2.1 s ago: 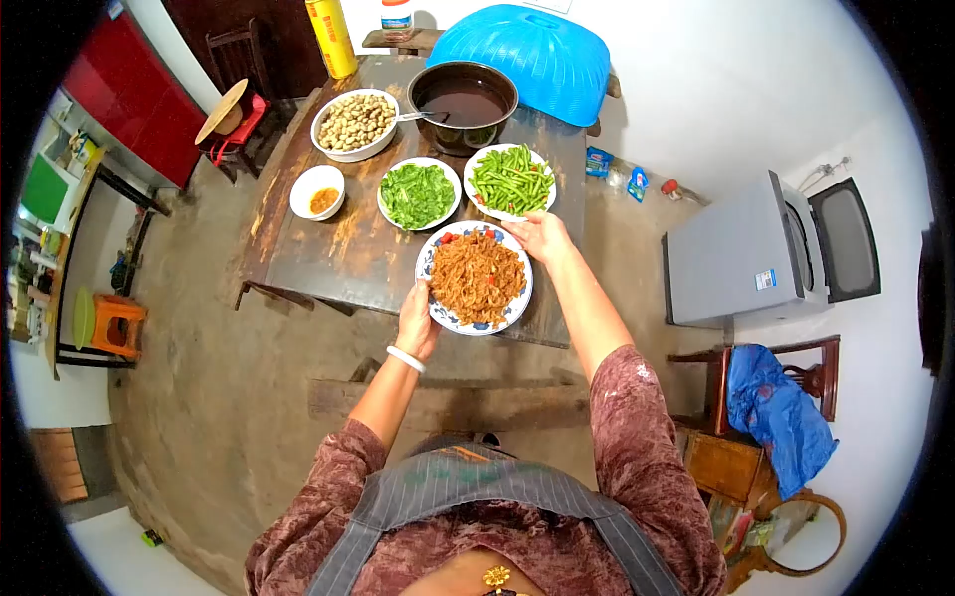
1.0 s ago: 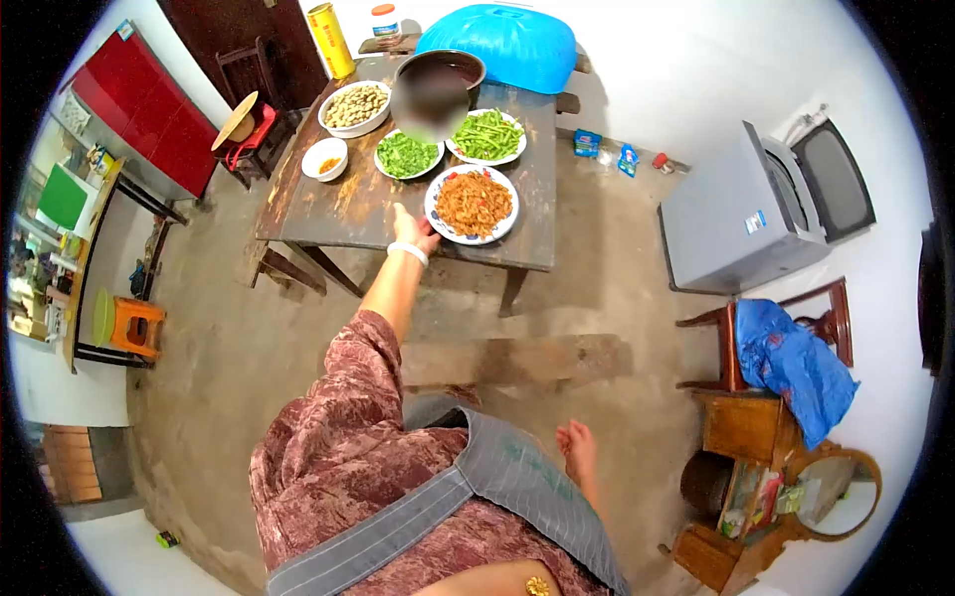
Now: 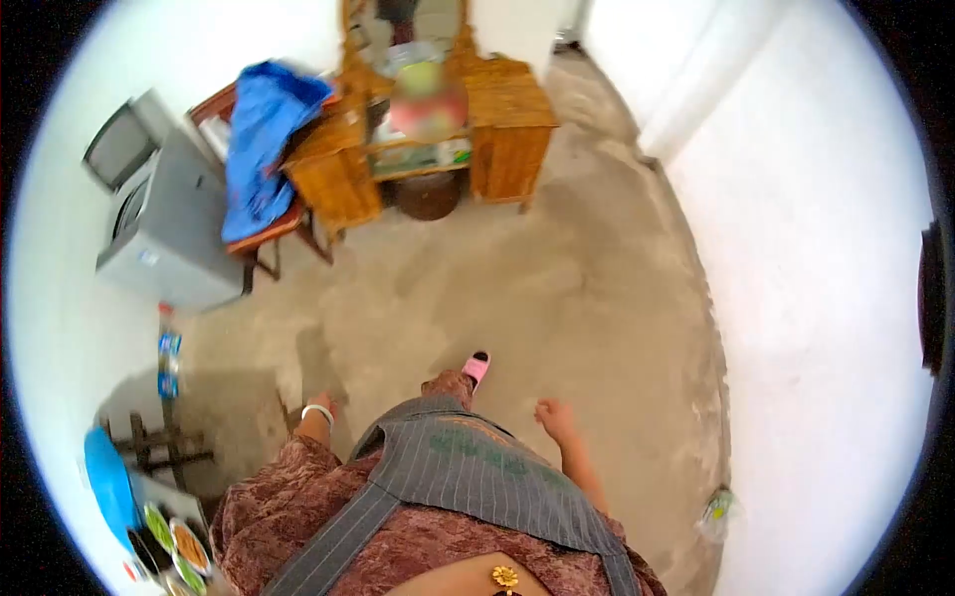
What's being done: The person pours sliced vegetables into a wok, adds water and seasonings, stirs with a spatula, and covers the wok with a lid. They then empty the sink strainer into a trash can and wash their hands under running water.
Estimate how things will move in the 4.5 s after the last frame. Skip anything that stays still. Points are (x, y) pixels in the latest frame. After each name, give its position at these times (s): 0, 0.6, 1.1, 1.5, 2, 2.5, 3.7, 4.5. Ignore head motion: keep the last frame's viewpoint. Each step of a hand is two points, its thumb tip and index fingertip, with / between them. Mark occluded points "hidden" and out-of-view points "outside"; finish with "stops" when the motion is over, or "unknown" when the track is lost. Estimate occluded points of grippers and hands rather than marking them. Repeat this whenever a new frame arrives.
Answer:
left hand: (339, 399)/(336, 402) (529, 240)/(527, 248) (587, 198)/(576, 201) (598, 151)/(590, 161) (583, 98)/(578, 106) (547, 68)/(543, 75) (434, 49)/(435, 56) (353, 32)/(355, 35)
right hand: (537, 407)/(540, 403) (605, 399)/(602, 405) (671, 274)/(670, 280) (666, 181)/(665, 185) (657, 141)/(659, 144) (592, 45)/(590, 47) (455, 10)/(454, 12) (400, 28)/(403, 28)

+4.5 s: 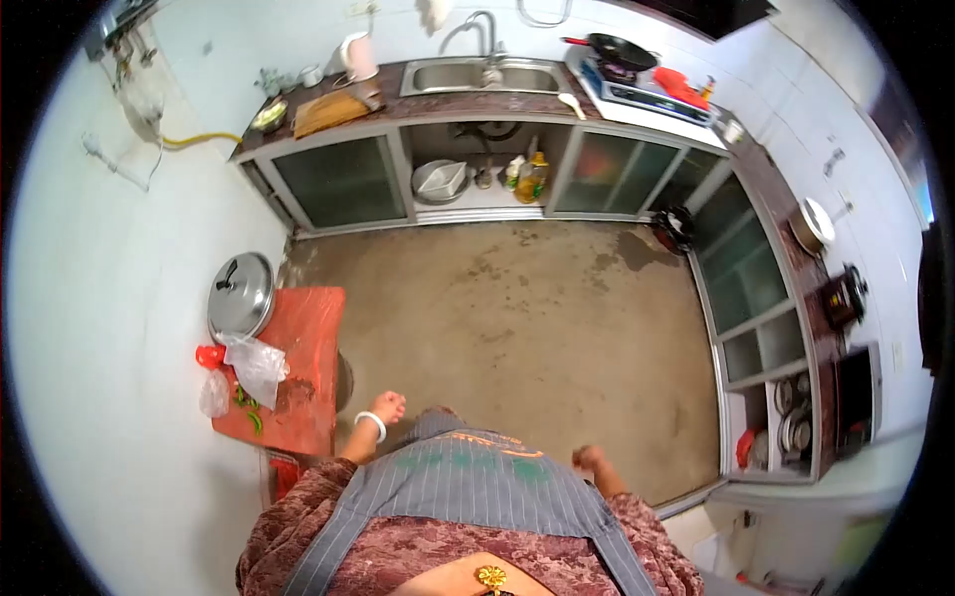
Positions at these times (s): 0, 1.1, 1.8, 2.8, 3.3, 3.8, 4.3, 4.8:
stainless steel bowl: (270, 115) (270, 115) (270, 115) (270, 108) (365, 88) (516, 109) (577, 105) (573, 92)
sliced pale green vegetables: (270, 113) (270, 113) (270, 113) (270, 108) (367, 87) (518, 108) (579, 104) (574, 91)
left hand: (403, 396)/(402, 401) (340, 217)/(342, 224) (257, 149)/(262, 153) (261, 120)/(262, 123) (345, 94)/(344, 94) (486, 103)/(484, 101) (557, 93)/(561, 101) (556, 89)/(560, 96)
right hand: (566, 460)/(568, 464) (444, 189)/(438, 201) (435, 224)/(434, 228) (404, 210)/(406, 220) (437, 195)/(441, 205) (543, 116)/(540, 122) (595, 114)/(599, 120) (596, 96)/(594, 104)

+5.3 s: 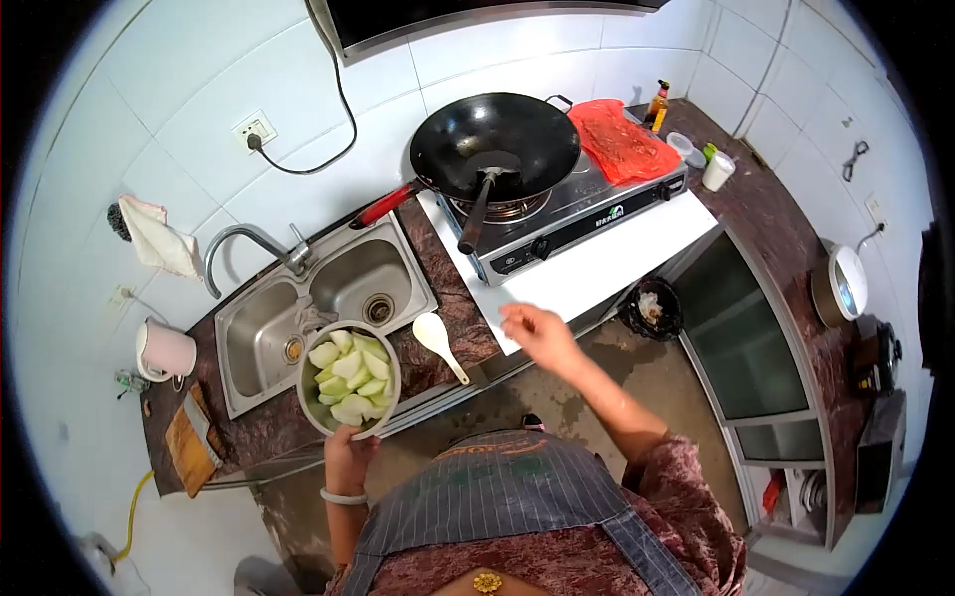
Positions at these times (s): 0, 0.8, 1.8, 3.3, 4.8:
stainless steel bowl: (348, 380) (328, 406) (415, 137) (267, 370) (259, 379)
sliced pale green vegetables: (351, 377) (328, 404) (413, 136) (480, 158) (463, 161)
metal spatula with black handle: (482, 201) (488, 204) (549, 204) (532, 126) (560, 107)
left hand: (354, 425)/(362, 417) (340, 449)/(345, 440) (389, 160)/(394, 154) (284, 407)/(279, 397) (265, 406)/(268, 404)
right hand: (506, 331)/(507, 316) (484, 246)/(480, 225) (568, 239)/(566, 223) (540, 116)/(547, 112) (560, 42)/(579, 64)

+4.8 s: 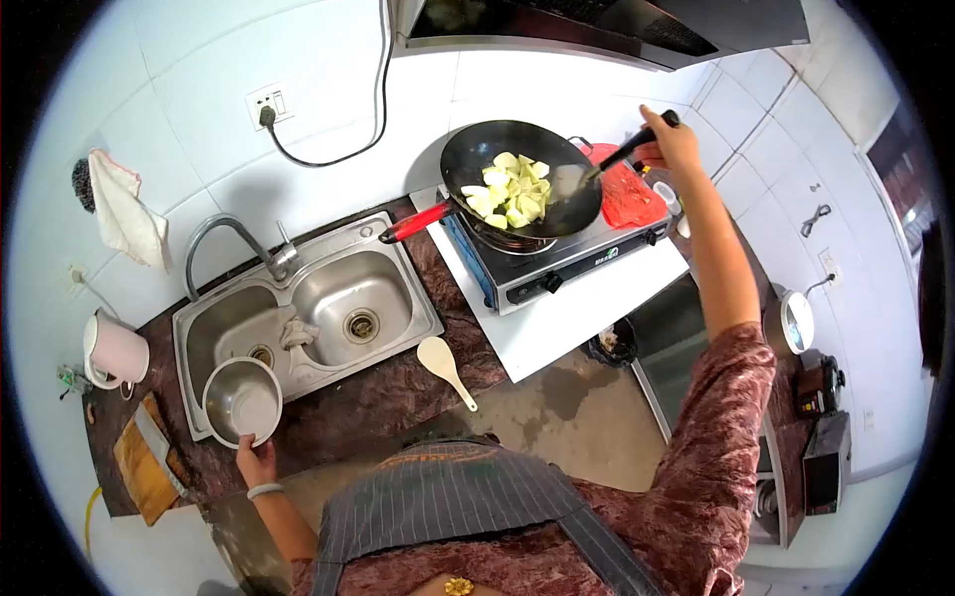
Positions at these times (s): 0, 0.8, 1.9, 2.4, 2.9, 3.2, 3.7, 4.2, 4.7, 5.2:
stainless steel bowl: (242, 402) (236, 390) (234, 387) (244, 382) (244, 401) (241, 398) (242, 410) (256, 414) (247, 393) (224, 370)
sliced pale green vegetables: (509, 191) (496, 185) (515, 195) (513, 187) (504, 187) (494, 172) (507, 183) (517, 189) (501, 192) (502, 188)
metal spatula with black handle: (609, 159) (600, 192) (584, 170) (579, 171) (604, 189) (575, 148) (553, 167) (611, 178) (551, 143) (513, 221)
left hand: (248, 434)/(249, 431) (243, 414)/(246, 411) (243, 412)/(246, 409) (251, 409)/(254, 406) (253, 425)/(257, 422) (251, 424)/(255, 422) (256, 436)/(258, 433) (267, 440)/(270, 438) (256, 422)/(258, 420) (225, 394)/(228, 391)
right hand: (643, 110)/(646, 131) (648, 131)/(648, 157) (616, 132)/(615, 148) (603, 159)/(603, 166) (635, 137)/(635, 163) (605, 104)/(600, 126) (593, 144)/(587, 153) (637, 147)/(636, 157) (587, 128)/(584, 132) (510, 242)/(509, 228)

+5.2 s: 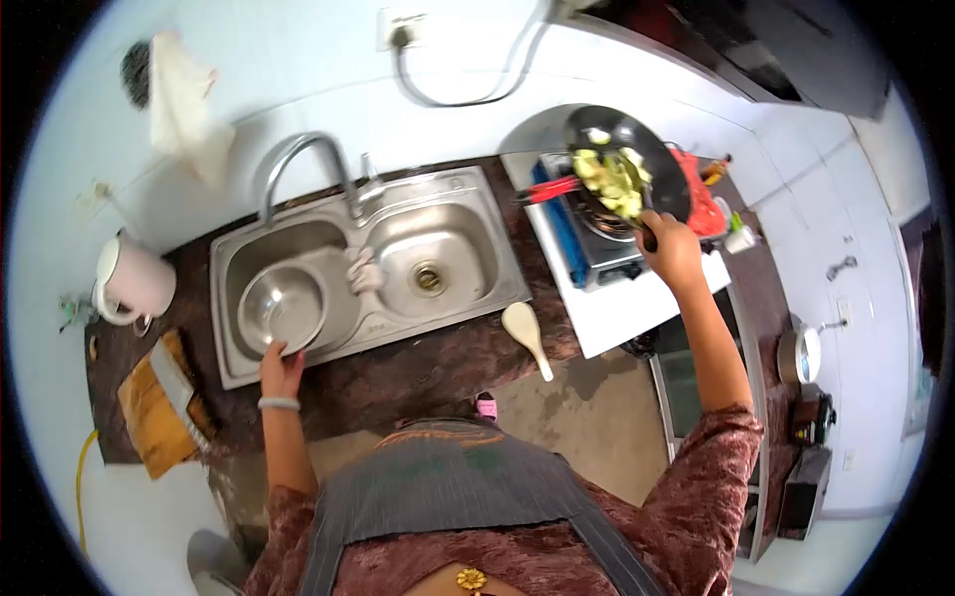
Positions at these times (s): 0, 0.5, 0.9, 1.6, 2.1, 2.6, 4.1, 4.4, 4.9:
stainless steel bowl: (282, 310) (289, 287) (294, 271) (291, 269) (296, 278) (298, 279) (295, 282) (297, 286) (300, 294)
metal spatula with black handle: (642, 213) (617, 217) stops
left hand: (280, 339)/(283, 335) (283, 319)/(288, 317) (283, 304)/(292, 305) (285, 303)/(289, 302) (288, 312)/(289, 311) (287, 314)/(287, 312) (285, 316)/(284, 315) (287, 320)/(286, 319) (289, 330)/(286, 328)
right hand: (644, 233)/(646, 220) (442, 222)/(437, 208) (374, 180)/(369, 169) (389, 183)/(377, 170) (379, 174)/(384, 162) (386, 180)/(395, 171) (377, 173)/(385, 165) (377, 173)/(384, 166) (370, 182)/(375, 162)

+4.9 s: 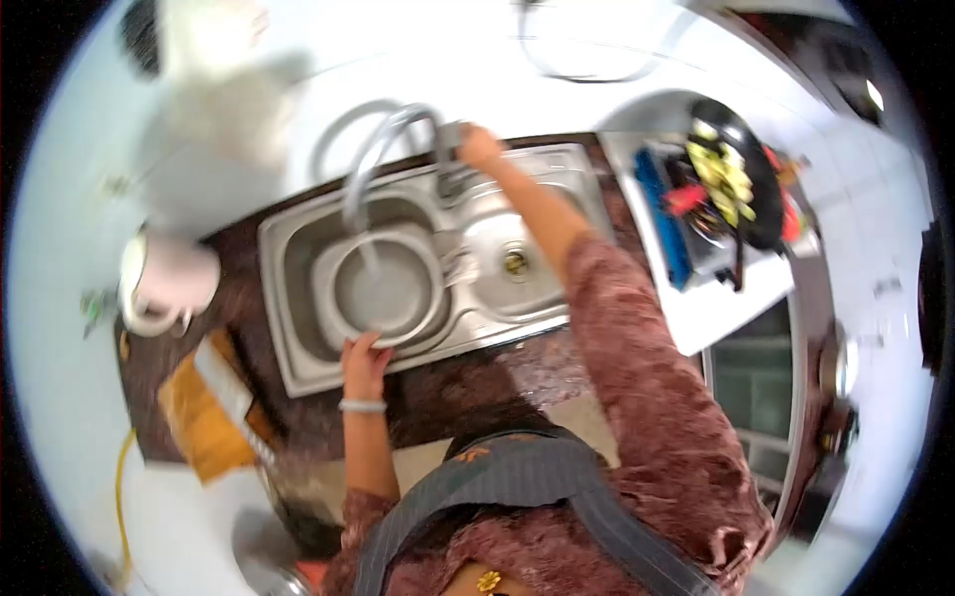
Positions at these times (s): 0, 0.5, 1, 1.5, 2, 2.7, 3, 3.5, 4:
stainless steel bowl: (384, 289) (423, 311) (517, 346) (568, 365) (557, 358) (560, 371) (564, 372) (552, 368) (571, 361)
sliced pale green vegetables: (721, 177) (721, 177) (721, 177) (715, 179) (712, 163) (719, 158) (705, 164) (728, 187) (711, 163)
metal spatula with black handle: (739, 238) (739, 238) (778, 216) (798, 235) (785, 198) (799, 180) (783, 154) (826, 219) (795, 180)
left hand: (373, 333)/(366, 329) (405, 358)/(397, 340) (509, 396)/(502, 389) (568, 414)/(562, 409) (558, 408)/(551, 403) (560, 418)/(552, 413) (561, 419)/(561, 421) (553, 417)/(547, 414) (568, 411)/(561, 410)
right hand: (456, 152)/(460, 129) (685, 269)/(681, 255) (784, 257)/(784, 248) (839, 225)/(827, 233) (835, 212)/(820, 214) (823, 194)/(819, 187) (817, 168)/(811, 162) (862, 212)/(852, 215) (835, 175)/(822, 181)

